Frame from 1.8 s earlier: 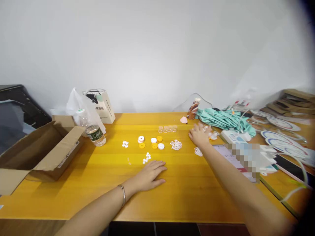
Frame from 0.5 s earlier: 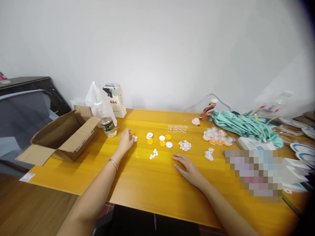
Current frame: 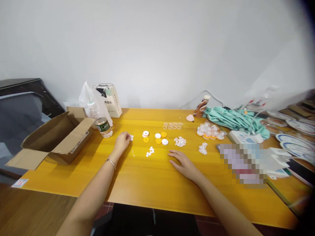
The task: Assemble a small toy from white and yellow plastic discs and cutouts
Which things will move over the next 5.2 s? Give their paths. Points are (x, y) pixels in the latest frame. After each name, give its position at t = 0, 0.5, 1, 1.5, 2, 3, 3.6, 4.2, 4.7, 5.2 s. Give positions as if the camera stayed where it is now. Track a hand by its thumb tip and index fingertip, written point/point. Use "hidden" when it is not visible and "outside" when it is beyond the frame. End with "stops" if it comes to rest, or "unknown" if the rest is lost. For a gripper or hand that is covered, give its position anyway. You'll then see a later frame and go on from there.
large white plastic disc: (146, 133) (146, 133) (146, 133) (146, 133) (146, 133) (164, 159) stops
small white plastic disc: (149, 152) (164, 162) (163, 159) (164, 159) (164, 159) hidden hidden hidden hidden hidden
left hand: (130, 136)/(130, 137) (163, 162)/(167, 163) (162, 160)/(164, 159) (154, 148)/(156, 146) (148, 134)/(146, 133) (165, 163)/(167, 156) (139, 143)/(141, 142) (134, 151)/(133, 152) (134, 154)/(134, 155) (134, 151)/(135, 153)
right hand: (171, 160)/(168, 155) (171, 160)/(167, 155) (164, 161)/(163, 157) (165, 160)/(164, 158) (165, 162)/(164, 158) stops

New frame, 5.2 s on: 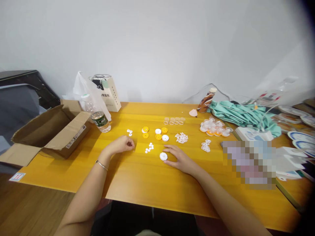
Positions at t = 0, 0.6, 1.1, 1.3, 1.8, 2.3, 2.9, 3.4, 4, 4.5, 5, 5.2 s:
left hand: (133, 147)/(133, 150) (151, 148)/(153, 151) (161, 153)/(162, 155) (162, 154)/(163, 155) (162, 154)/(163, 155) (160, 154)/(161, 154) (161, 155)/(163, 156) (163, 156)/(163, 158) (162, 156)/(164, 157) stops

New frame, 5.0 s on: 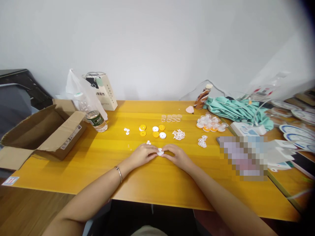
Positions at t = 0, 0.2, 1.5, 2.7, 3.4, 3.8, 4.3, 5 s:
left hand: (158, 154)/(162, 154) (157, 154)/(161, 154) (157, 158)/(160, 157) (149, 141)/(151, 142) (146, 151)/(145, 149) (145, 150)/(145, 151) (157, 153)/(158, 153) (156, 152)/(158, 154)

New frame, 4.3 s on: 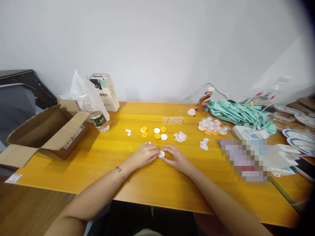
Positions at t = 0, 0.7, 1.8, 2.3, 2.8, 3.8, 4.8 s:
left hand: (159, 154)/(159, 155) (157, 154)/(160, 155) (148, 148)/(149, 149) (161, 153)/(162, 151) (163, 158)/(162, 152) stops
right hand: (163, 157)/(160, 152) (163, 157)/(160, 152) (170, 147)/(168, 143) (165, 154)/(161, 153) (165, 154)/(163, 155) stops

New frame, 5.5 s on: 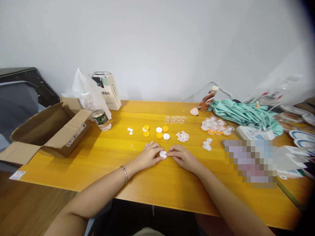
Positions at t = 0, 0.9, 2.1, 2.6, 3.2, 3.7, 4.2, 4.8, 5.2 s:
large white plastic disc: (163, 154) (165, 157) (166, 147) (168, 148) (168, 143) (167, 147) stops
yellow plastic disc: (159, 136) (159, 136) (159, 136) (162, 137) (158, 138) (161, 143) stops
left hand: (165, 158)/(165, 152) (164, 156)/(165, 156) (159, 143)/(160, 139) (161, 140)/(162, 140) (154, 141)/(157, 131) (159, 147)/(162, 140) stops
right hand: (173, 154)/(166, 156) (170, 152)/(166, 150) (166, 152)/(165, 144) (168, 153)/(167, 143) (168, 149)/(166, 137) (167, 153)/(166, 142) stops

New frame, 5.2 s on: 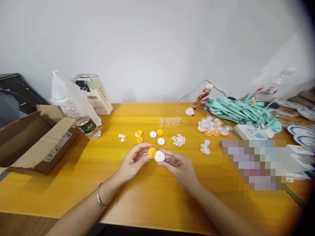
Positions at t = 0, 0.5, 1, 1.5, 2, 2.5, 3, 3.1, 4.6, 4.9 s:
large white plastic disc: (159, 157) (160, 158) (159, 160) (160, 162) (159, 163) (159, 163) (159, 165) (159, 164) (158, 158) (158, 158)
yellow plastic disc: (152, 153) (155, 158) (155, 160) (156, 161) (155, 163) (155, 163) (156, 164) (155, 163) (152, 154) (141, 148)
left hand: (150, 157)/(153, 146) (153, 164)/(158, 152) (155, 165)/(159, 154) (155, 166)/(160, 157) (155, 168)/(158, 159) (154, 168)/(159, 158) (153, 169)/(159, 159) (152, 169)/(159, 158) (149, 161)/(153, 149) (139, 145)/(144, 143)
right hand: (159, 164)/(158, 150) (157, 166)/(156, 151) (158, 167)/(157, 155) (159, 168)/(157, 158) (159, 169)/(156, 161) (158, 168)/(157, 158) (157, 170)/(156, 159) (156, 170)/(157, 157) (159, 164)/(158, 152) (159, 165)/(157, 152)

